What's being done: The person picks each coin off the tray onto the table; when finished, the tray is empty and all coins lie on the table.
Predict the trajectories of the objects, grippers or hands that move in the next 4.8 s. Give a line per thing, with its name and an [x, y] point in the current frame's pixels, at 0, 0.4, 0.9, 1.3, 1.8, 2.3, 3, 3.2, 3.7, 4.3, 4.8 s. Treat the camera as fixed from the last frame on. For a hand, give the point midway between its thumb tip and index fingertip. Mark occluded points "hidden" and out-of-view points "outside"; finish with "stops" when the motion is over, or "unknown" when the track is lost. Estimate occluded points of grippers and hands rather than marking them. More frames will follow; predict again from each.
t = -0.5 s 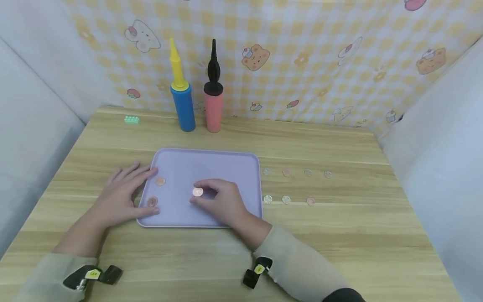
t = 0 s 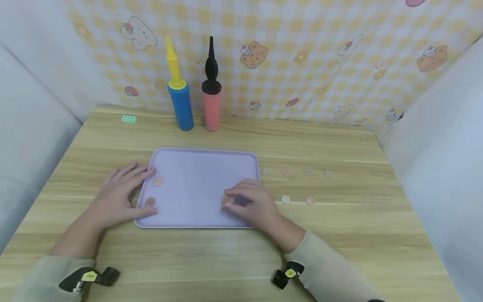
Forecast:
shiny copper coin: [228, 200] [262, 196] [306, 199] [332, 199] stops
right hand: [221, 201] [255, 199] [299, 202] [326, 200] [327, 201] [327, 200] [310, 193] [297, 194] [244, 198] [196, 204] [161, 203]

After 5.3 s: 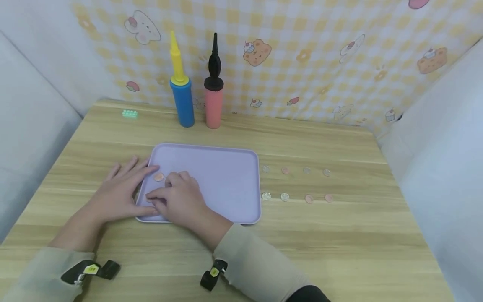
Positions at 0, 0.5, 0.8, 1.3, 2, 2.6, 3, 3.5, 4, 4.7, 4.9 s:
dark copper coin: hidden hidden hidden [160, 194] [160, 195] [173, 196] [199, 197] [228, 199] [267, 192] [334, 194] [344, 196]
right hand: [145, 200] [154, 200] [150, 200] [150, 197] [151, 199] [163, 199] [189, 199] [221, 201] [260, 196] [329, 195] [340, 198]

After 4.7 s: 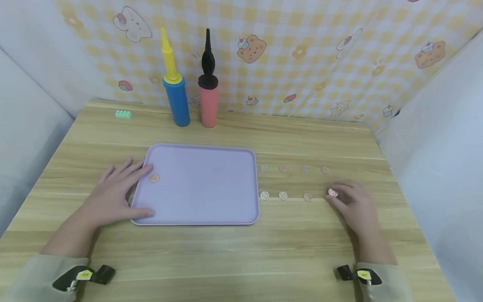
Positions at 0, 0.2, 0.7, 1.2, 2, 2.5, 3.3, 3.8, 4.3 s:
dark copper coin: [332, 192] [342, 194] [351, 195] stops
shiny copper coin: [154, 178] [154, 178] [154, 178] [154, 178] [154, 178] [154, 178] [154, 178] [154, 183] [154, 188]
right hand: [327, 194] [338, 196] [350, 198] [350, 195] [295, 187] [226, 193] [174, 189] [147, 186] [148, 189]

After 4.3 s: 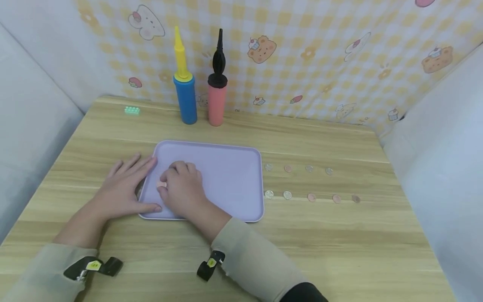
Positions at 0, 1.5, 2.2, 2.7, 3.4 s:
shiny copper coin: [162, 184] [160, 176] [182, 183] [251, 170] [353, 166]
right hand: [156, 185] [152, 174] [173, 184] [246, 171] [350, 166]

